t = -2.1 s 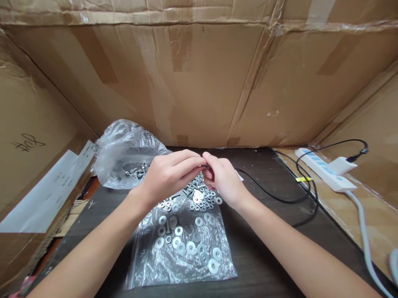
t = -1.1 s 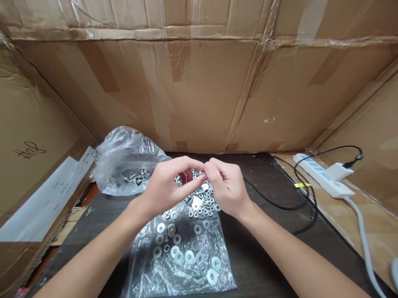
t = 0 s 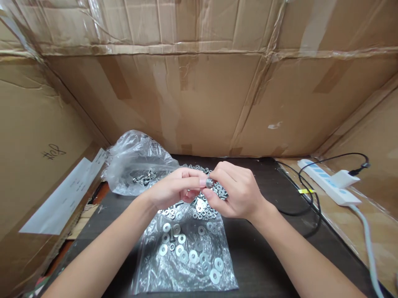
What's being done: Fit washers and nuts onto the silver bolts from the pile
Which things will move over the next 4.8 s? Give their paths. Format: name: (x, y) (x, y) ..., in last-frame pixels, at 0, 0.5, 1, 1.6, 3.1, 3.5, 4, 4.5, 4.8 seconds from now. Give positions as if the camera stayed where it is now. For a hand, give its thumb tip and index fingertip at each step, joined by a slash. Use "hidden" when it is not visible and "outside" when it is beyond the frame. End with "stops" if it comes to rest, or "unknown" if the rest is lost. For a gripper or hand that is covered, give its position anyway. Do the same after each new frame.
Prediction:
left hand: (210, 186)/(202, 194) (207, 177)/(210, 176) (209, 179)/(208, 178) (210, 181)/(214, 180) (204, 179)/(207, 177) (207, 184)/(209, 183) (209, 179)/(205, 189) (206, 182)/(207, 181) (208, 184)/(211, 183)
right hand: (206, 188)/(213, 190) (210, 164)/(217, 193) (210, 166)/(212, 188) (213, 166)/(222, 190) (206, 167)/(212, 188) (207, 173)/(217, 186) (204, 179)/(208, 178) (206, 173)/(214, 188) (205, 174)/(214, 187)

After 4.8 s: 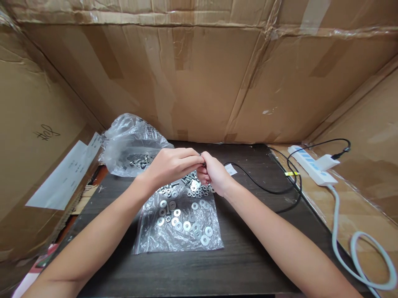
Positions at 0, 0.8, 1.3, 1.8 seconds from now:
silver bolt with nut: (204, 163) (206, 165) (204, 163) (200, 155)
left hand: (200, 163)/(203, 163) (209, 167)/(209, 168) (199, 162)/(202, 161) (201, 160)/(201, 159)
right hand: (198, 155)/(206, 166) (207, 157)/(215, 173) (201, 154)/(207, 169) (197, 153)/(201, 160)

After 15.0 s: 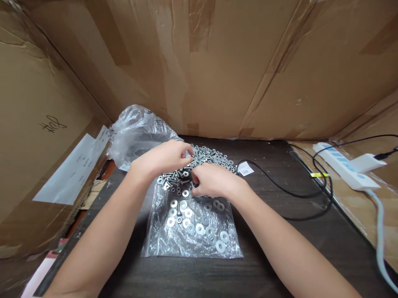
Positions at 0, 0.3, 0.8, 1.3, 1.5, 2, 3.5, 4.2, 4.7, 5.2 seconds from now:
silver bolt: hidden hidden (210, 157) (214, 142) (215, 140) (212, 138) (211, 135) (212, 137) (214, 137) (209, 139)
left hand: (190, 160)/(192, 159) (193, 163)/(194, 162) (198, 163)/(212, 156) (211, 143)/(213, 140) (212, 144)/(214, 141) (210, 142)/(211, 143) (210, 138)/(204, 138) (211, 142)/(206, 142) (213, 139)/(210, 139) (208, 143)/(208, 141)
right hand: (195, 192)/(197, 188) (194, 189)/(193, 186) (212, 164)/(213, 167) (214, 147)/(211, 146) (216, 144)/(209, 141) (211, 138)/(214, 139) (212, 140)/(212, 128) (213, 140)/(215, 141) (215, 130)/(228, 147) (209, 138)/(214, 149)

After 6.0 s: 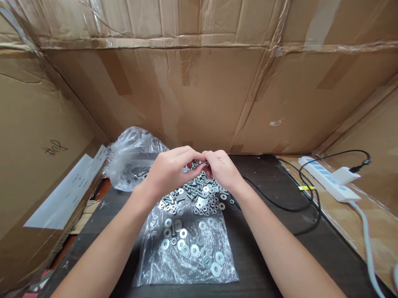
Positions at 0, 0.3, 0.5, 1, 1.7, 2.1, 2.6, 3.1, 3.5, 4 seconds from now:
silver bolt: (205, 162) (202, 157) (200, 156) (208, 163) (206, 161) (207, 165) (204, 156) hidden hidden hidden
silver hex nut: (203, 162) (197, 157) (198, 156) (207, 163) (205, 161) (206, 165) (204, 156) hidden hidden hidden
right hand: (201, 154)/(207, 172) (204, 150)/(204, 159) (201, 152)/(206, 165) (203, 154)/(209, 174) (203, 150)/(209, 168) (202, 156)/(207, 176) (200, 159)/(205, 157) (202, 151)/(213, 167) (201, 151)/(209, 171) (200, 153)/(210, 163)

